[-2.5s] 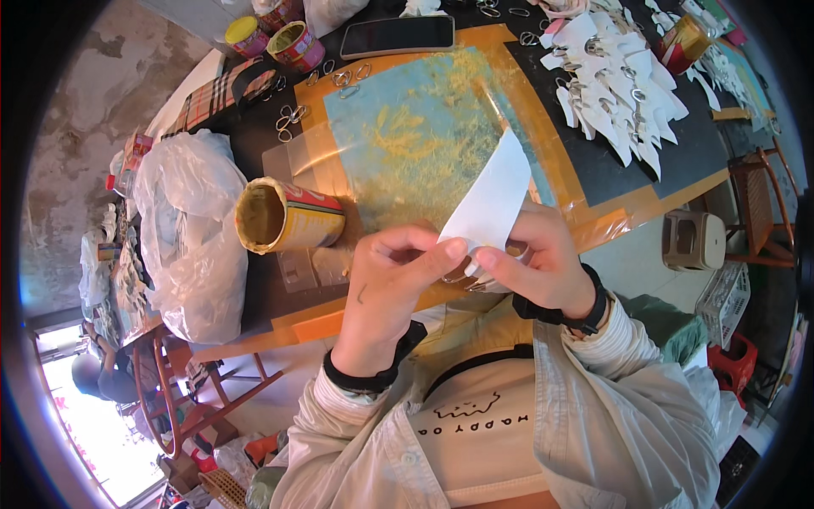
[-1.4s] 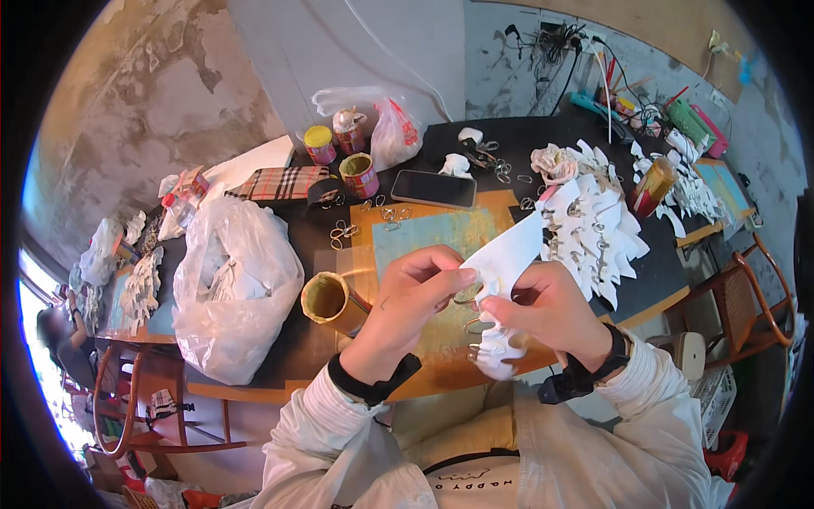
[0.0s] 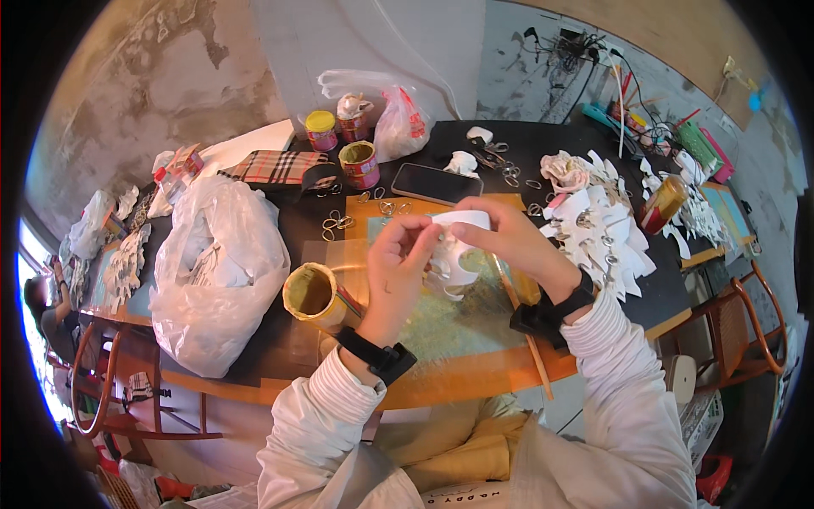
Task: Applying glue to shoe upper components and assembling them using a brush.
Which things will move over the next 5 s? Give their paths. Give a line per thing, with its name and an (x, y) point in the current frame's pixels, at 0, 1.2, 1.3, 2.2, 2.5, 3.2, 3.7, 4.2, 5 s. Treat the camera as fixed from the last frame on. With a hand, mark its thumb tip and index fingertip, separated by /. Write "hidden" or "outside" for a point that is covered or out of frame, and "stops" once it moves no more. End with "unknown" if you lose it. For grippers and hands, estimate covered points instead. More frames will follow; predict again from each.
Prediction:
white scalloped shoe piece with metal rings: (455, 252) (449, 267) (451, 273) (448, 259) (450, 260) (457, 257) (458, 250) (468, 262) (451, 260)
left hand: (435, 229)/(433, 226) (464, 259)/(432, 218) (464, 259)/(434, 222) (456, 249)/(428, 222) (448, 243)/(441, 247) (459, 262)/(454, 261) (467, 270)/(454, 243) (458, 261)/(456, 256) (450, 253)/(450, 242)
right hand: (452, 237)/(449, 228) (464, 245)/(462, 247) (468, 247)/(465, 247) (463, 246)/(458, 236) (466, 239)/(460, 234) (473, 227)/(459, 227) (480, 223)/(462, 222) (486, 237)/(475, 233) (464, 250)/(457, 244)

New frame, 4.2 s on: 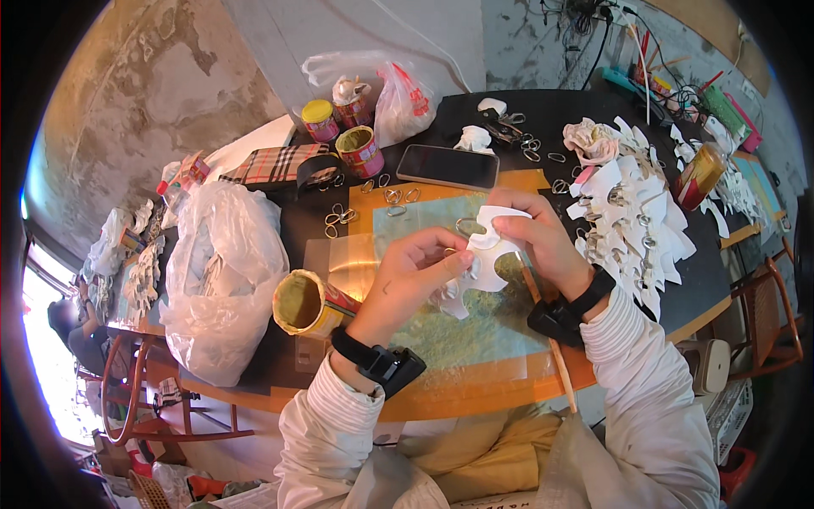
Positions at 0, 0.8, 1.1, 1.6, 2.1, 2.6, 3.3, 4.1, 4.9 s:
white scalloped shoe piece with metal rings: (481, 257) (459, 257) (457, 254) (461, 254) stops
left hand: (467, 257)/(467, 251) (455, 250)/(457, 236) (460, 243)/(448, 242) (470, 256)/(455, 251) (470, 255)/(457, 243) (469, 252)/(448, 247) (462, 244)/(448, 249) (474, 254)/(455, 249) (466, 247)/(452, 248)
right hand: (500, 227)/(487, 223) (474, 244)/(467, 236) (475, 261)/(474, 243) (476, 250)/(482, 239) (476, 245)/(474, 234) (478, 237)/(474, 226) (476, 236)/(474, 243) (483, 233)/(484, 233) (483, 228)/(478, 235)

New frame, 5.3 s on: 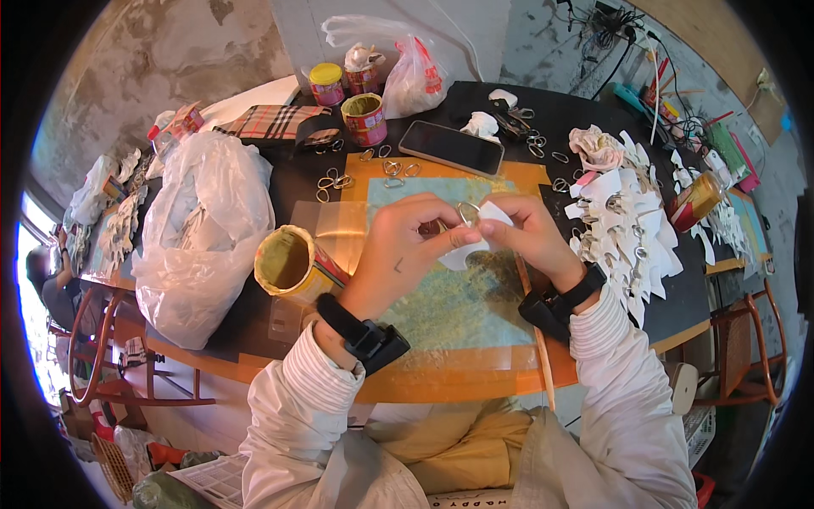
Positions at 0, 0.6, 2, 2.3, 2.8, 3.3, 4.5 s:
white scalloped shoe piece with metal rings: (466, 244) (510, 229) (469, 192) (469, 191) (474, 187) (458, 193) (477, 230)
left hand: (472, 237)/(456, 228) (459, 208)/(480, 212) (417, 179)/(411, 169) (432, 202)/(388, 146) (428, 191)/(409, 166) (414, 188)/(391, 161) (445, 213)/(442, 216)
right hand: (483, 226)/(479, 230) (565, 166)/(525, 177) (542, 161)/(531, 186) (550, 159)/(539, 185) (553, 162)/(540, 183) (532, 160)/(536, 147) (456, 248)/(472, 227)

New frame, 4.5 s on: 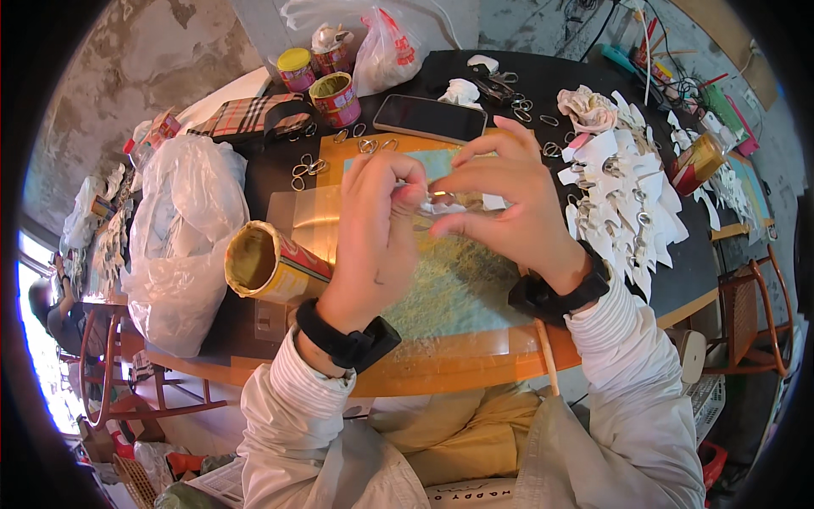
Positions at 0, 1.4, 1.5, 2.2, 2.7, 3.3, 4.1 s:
white scalloped shoe piece with metal rings: (455, 204) (430, 200) (427, 197) (403, 191) (413, 192) (436, 201) (441, 219)
left hand: (417, 188)/(414, 191) (389, 154)/(399, 159) (381, 152)/(393, 155) (314, 159)/(327, 151) (346, 165)/(370, 145) (437, 206)/(427, 184) (447, 222)/(432, 208)
right hand: (434, 226)/(450, 201) (469, 168)/(441, 198) (474, 153)/(441, 194) (446, 194)/(436, 161) (451, 199)/(449, 145) (455, 186)/(444, 142) (448, 188)/(453, 179)

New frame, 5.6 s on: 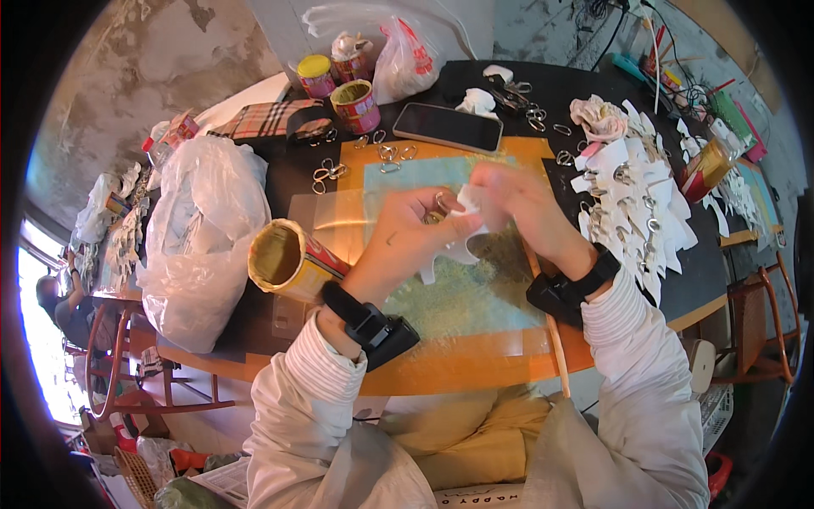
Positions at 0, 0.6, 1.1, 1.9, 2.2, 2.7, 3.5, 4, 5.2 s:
white scalloped shoe piece with metal rings: (455, 235) (461, 239) (636, 202) stops
white scalloped shoe piece without rings: hidden hidden hidden hidden hidden (194, 233) (285, 424) (439, 393) (501, 336)
wooden-handled glue brush: (547, 305) (547, 305) (547, 305) (547, 305) (547, 305) (547, 305) (547, 305) (547, 305) (596, 268)
left hand: (472, 220)/(468, 216) (471, 221)/(464, 211) (469, 212)/(474, 200) (191, 276)/(193, 265) (191, 232)/(190, 221) (209, 238)/(206, 222) (349, 482)/(379, 491) (470, 460)/(483, 436) (475, 350)/(480, 338)
right hand: (478, 184)/(474, 199) (473, 202)/(478, 205) (695, 184)/(699, 188) (574, 309)/(583, 298) (580, 301)/(580, 296) (581, 288)/(570, 277) (616, 332)/(574, 308) (516, 387)/(494, 384) (591, 286)/(594, 279)

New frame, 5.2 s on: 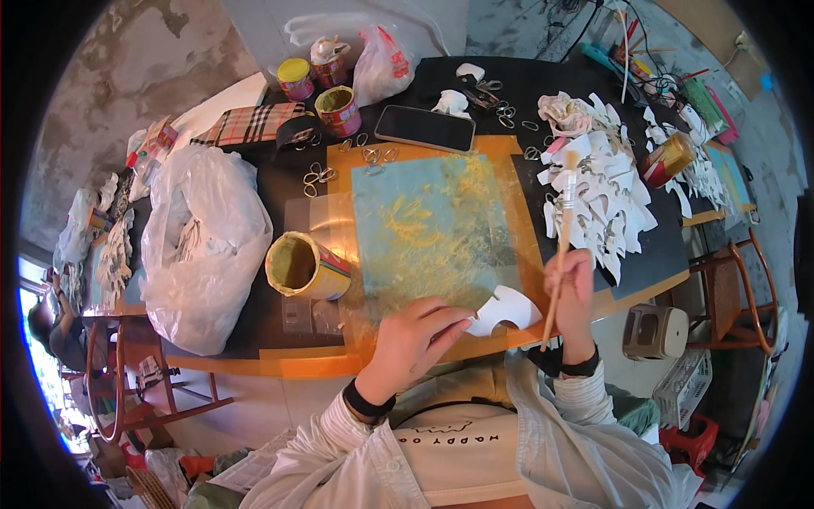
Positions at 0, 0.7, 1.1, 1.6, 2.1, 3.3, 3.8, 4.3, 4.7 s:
white scalloped shoe piece without rings: (483, 314) (471, 280) (457, 287) stops
wooden-handled glue brush: (561, 252) (572, 273) (574, 282) (525, 295) (522, 301) (535, 326) (478, 365) (491, 384) (438, 361)
open red and yellow glue can: (307, 267) (307, 267) (307, 267) (307, 267) (307, 267) (307, 267) (332, 279) (323, 281) (316, 279)
left hand: (462, 326)/(466, 316) (446, 334)/(457, 308) (439, 362)/(428, 314) (439, 328)/(415, 270) (430, 325)/(408, 273) (342, 301)/(288, 267) (343, 288)/(300, 262) (336, 295)/(296, 278) (327, 285)/(283, 268)
right hand: (557, 267)/(560, 261) (553, 299)/(569, 283) (549, 317)/(561, 297) (528, 345)/(531, 329) (546, 342)/(537, 326) (577, 334)/(566, 328) (515, 397)/(533, 359) (560, 424)/(544, 387) (476, 401)/(480, 355)

